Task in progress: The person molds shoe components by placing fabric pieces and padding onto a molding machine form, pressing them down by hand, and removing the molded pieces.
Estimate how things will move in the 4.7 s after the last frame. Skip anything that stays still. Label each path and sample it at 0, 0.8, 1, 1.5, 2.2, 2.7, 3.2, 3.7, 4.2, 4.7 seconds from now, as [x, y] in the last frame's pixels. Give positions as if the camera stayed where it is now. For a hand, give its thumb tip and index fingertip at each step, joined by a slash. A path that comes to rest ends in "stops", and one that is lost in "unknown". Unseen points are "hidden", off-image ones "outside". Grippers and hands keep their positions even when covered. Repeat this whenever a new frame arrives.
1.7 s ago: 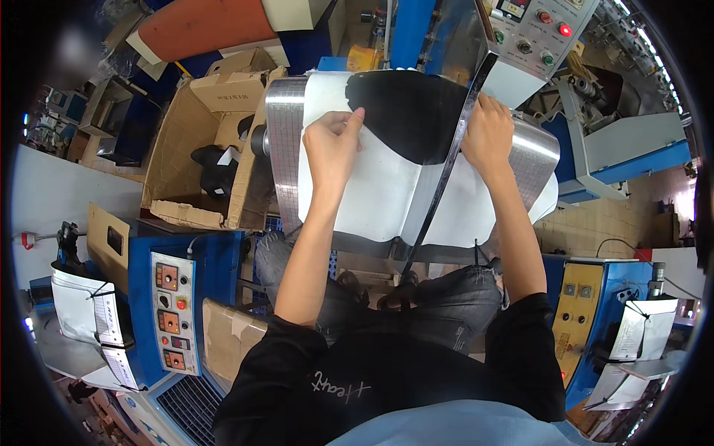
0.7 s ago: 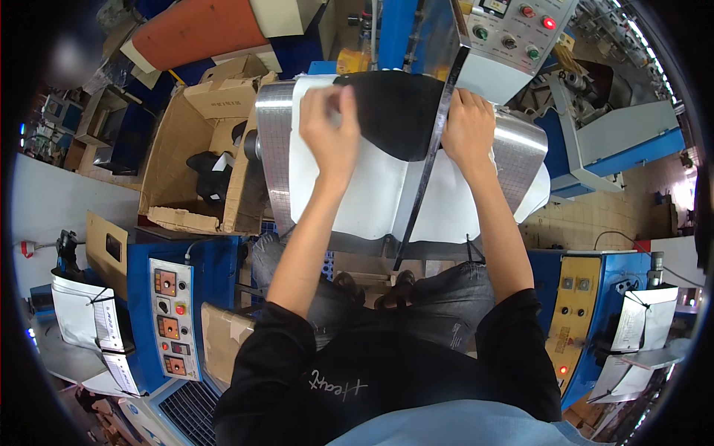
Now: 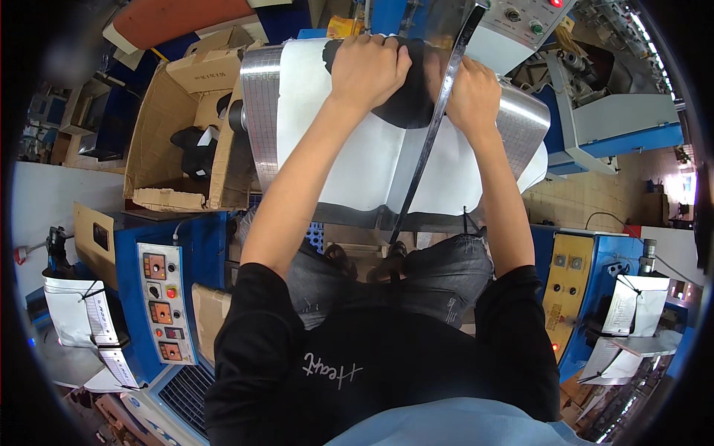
black fabric shoe upper: [411, 87] [413, 86] [417, 88] [413, 93] [417, 100] [413, 106] [395, 87] [405, 87] stops
left hand: [403, 49]/[389, 50] [405, 49]/[392, 45] [410, 56]/[404, 43] [412, 54]/[407, 45] [411, 59]/[407, 46] [409, 63]/[410, 48] [388, 34]/[376, 37] [399, 46]/[405, 42] stops
right hand: [440, 63]/[449, 65] [441, 63]/[448, 65] [441, 66]/[445, 65] [432, 65]/[430, 54] [431, 75]/[434, 58] [430, 81]/[434, 67] [435, 60]/[437, 59] [437, 73]/[447, 60] stops

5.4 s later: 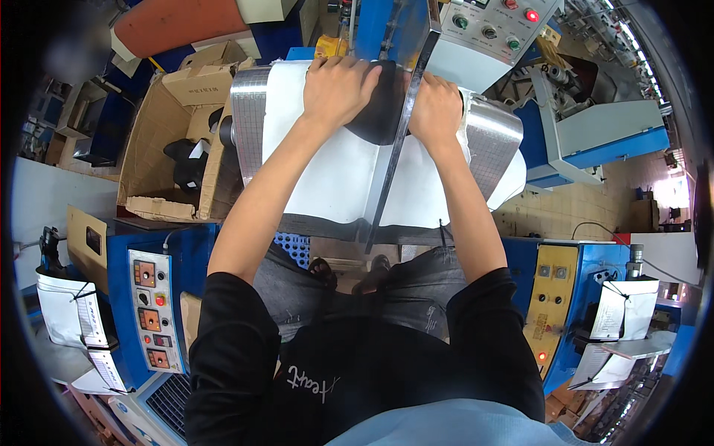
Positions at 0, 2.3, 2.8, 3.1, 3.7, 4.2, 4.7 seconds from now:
left hand: [378, 70]/[363, 67] [373, 101]/[375, 72] [332, 237]/[330, 225] [399, 289]/[407, 274] outside unknown
right hand: [412, 82]/[416, 83] [406, 133]/[418, 99] [380, 282]/[380, 278] [365, 275]/[366, 270] [367, 275]/[372, 273] [365, 265]/[370, 266] [364, 262]/[367, 263]

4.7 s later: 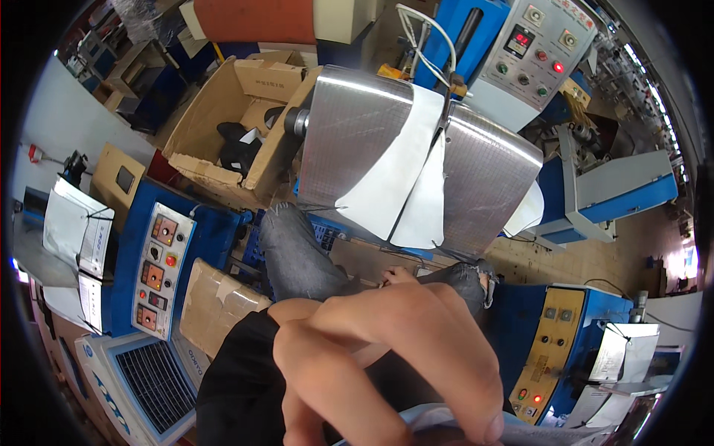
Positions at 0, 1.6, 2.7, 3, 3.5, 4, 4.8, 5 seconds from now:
left hand: outside [420, 419]/[516, 412] unknown
right hand: [382, 273]/[384, 275] [378, 272]/[380, 273] [371, 270]/[374, 273] [371, 266]/[373, 267] [370, 266]/[372, 268] [370, 267]/[372, 269] [481, 256]/[477, 259] [525, 237]/[521, 234]

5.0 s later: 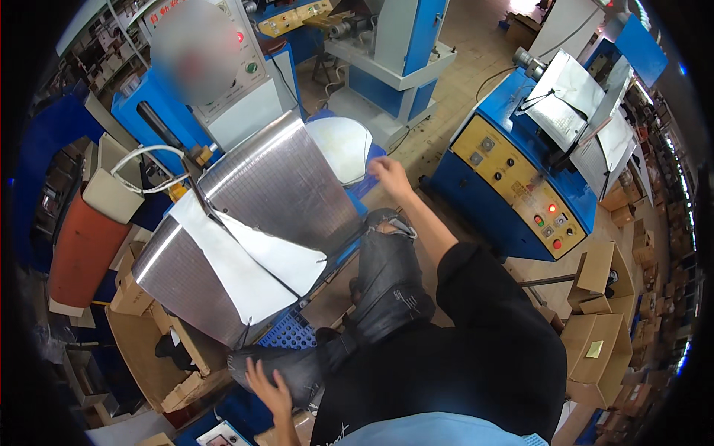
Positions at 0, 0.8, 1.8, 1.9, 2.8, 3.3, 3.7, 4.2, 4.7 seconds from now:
black fabric shoe upper: hidden hidden hidden hidden hidden [200, 198] [207, 191] [215, 200] [225, 217]
black shoe upper with white backing: [339, 147] [339, 144] [272, 101] [268, 126] [279, 144] [298, 247] [325, 311] [318, 374] [314, 361]
right hand: [374, 163]/[371, 163] [362, 153]/[360, 155] [314, 144]/[307, 134] [309, 166]/[303, 158] [313, 177]/[309, 175] [343, 255]/[337, 250] [355, 325]/[347, 313] [347, 372]/[336, 365] [344, 360]/[334, 354]

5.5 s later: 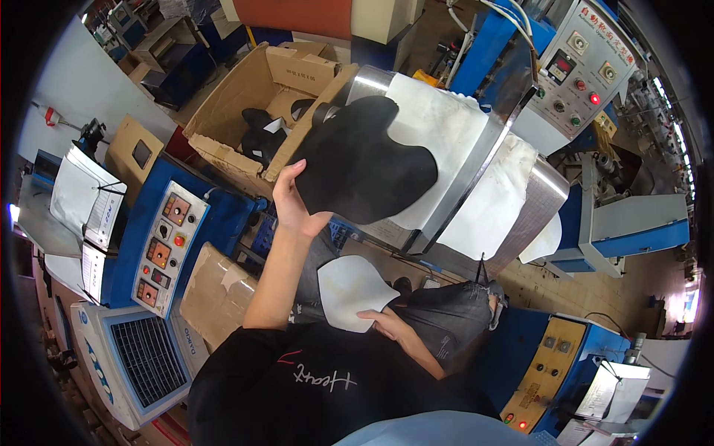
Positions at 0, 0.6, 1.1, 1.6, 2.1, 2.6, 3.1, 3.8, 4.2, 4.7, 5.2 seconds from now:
black fabric shoe upper: [359, 163] [365, 174] [401, 204] [274, 85] hidden hidden hidden hidden hidden hidden hidden
black shoe upper with white backing: [354, 291] [353, 293] [353, 298] [354, 294] [354, 292] [359, 285] [430, 310] [520, 172] [519, 165] [514, 164] [498, 152]
left hand: [301, 164]/[330, 147] [261, 164]/[319, 139] [276, 174]/[355, 155] [195, 117]/[207, 93] [182, 127]/[215, 78] [180, 121]/[238, 37] [173, 125]/[237, 33] [203, 100]/[282, 38] [249, 87]/[318, 53] [359, 77]/[398, 84] [465, 106]/[452, 98]
right hand: [359, 313]/[354, 298] [358, 313]/[352, 300] [358, 311]/[354, 302] [359, 312]/[356, 299] [360, 309]/[355, 303] [365, 303]/[360, 300] [435, 330]/[439, 322] [550, 214]/[551, 182] [555, 207]/[561, 175] [533, 186]/[526, 159] [509, 180]/[504, 153]

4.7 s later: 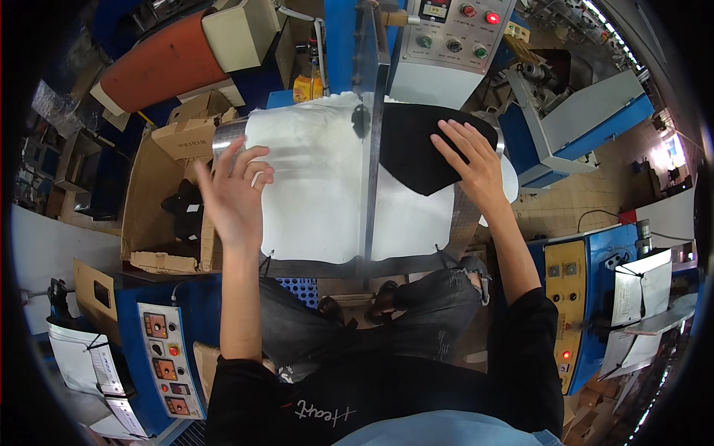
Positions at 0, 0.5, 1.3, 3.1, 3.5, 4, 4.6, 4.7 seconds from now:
black shoe upper with white backing: [424, 145] [398, 142] [372, 156] [373, 136] [358, 138] stops
left hand: [199, 166]/[248, 138] [339, 110]/[323, 106] [319, 165]/[310, 173] [277, 183]/[271, 181] [260, 193]/[253, 190] [277, 153]/[263, 132] [304, 165]/[288, 147] [307, 165]/[291, 147]
right hand: [458, 157]/[435, 134] [426, 165]/[405, 141] [407, 146]/[414, 117] [450, 156]/[428, 107] [432, 161]/[415, 108] [426, 161]/[417, 102] [422, 159]/[407, 106] [420, 159]/[404, 105]

